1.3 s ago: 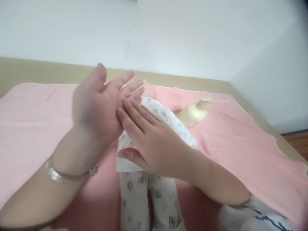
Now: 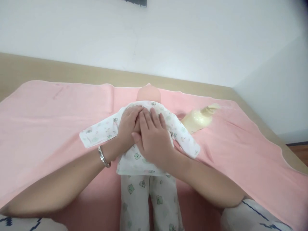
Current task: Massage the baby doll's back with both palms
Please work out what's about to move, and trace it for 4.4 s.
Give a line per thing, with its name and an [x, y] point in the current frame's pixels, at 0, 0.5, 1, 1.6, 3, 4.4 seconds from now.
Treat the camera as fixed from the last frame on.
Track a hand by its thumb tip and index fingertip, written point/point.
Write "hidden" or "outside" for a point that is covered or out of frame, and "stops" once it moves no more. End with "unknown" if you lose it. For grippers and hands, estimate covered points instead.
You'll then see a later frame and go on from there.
left hand: [143, 116]/[145, 111] [139, 115]/[144, 110] [139, 115]/[144, 110] [140, 114]/[144, 111] [139, 114]/[144, 111] [148, 121]/[145, 111]
right hand: [135, 132]/[139, 114] [146, 124]/[145, 109] [145, 129]/[142, 114] [143, 131]/[141, 114] [142, 134]/[140, 120] [153, 115]/[160, 105]

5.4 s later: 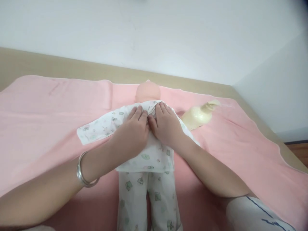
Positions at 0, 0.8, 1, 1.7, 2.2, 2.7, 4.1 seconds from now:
left hand: [146, 127]/[151, 118] [143, 114]/[141, 105] [143, 115]/[141, 105] [143, 118]/[143, 108] [149, 128]/[146, 113] [146, 123]/[146, 111] [149, 122]/[144, 108]
right hand: [151, 116]/[157, 105] [149, 116]/[154, 105] [148, 115]/[154, 103] [148, 120]/[149, 107] [150, 117]/[150, 104] [150, 118]/[150, 105] [149, 116]/[150, 103]

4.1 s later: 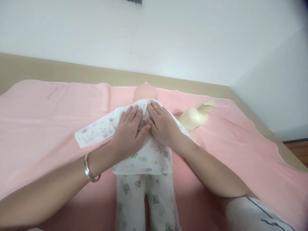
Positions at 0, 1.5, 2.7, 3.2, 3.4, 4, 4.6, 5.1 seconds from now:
left hand: [147, 124]/[141, 111] [142, 123]/[140, 110] [139, 116]/[137, 107] [141, 127]/[143, 115] [140, 121]/[140, 111] [142, 128]/[142, 115] [139, 116]/[140, 108] [139, 117]/[139, 108]
right hand: [146, 118]/[148, 105] [147, 122]/[149, 108] [148, 118]/[150, 105] [151, 116]/[151, 105] [150, 125]/[150, 111] [153, 118]/[152, 106] [150, 124]/[147, 109] [152, 121]/[149, 106]

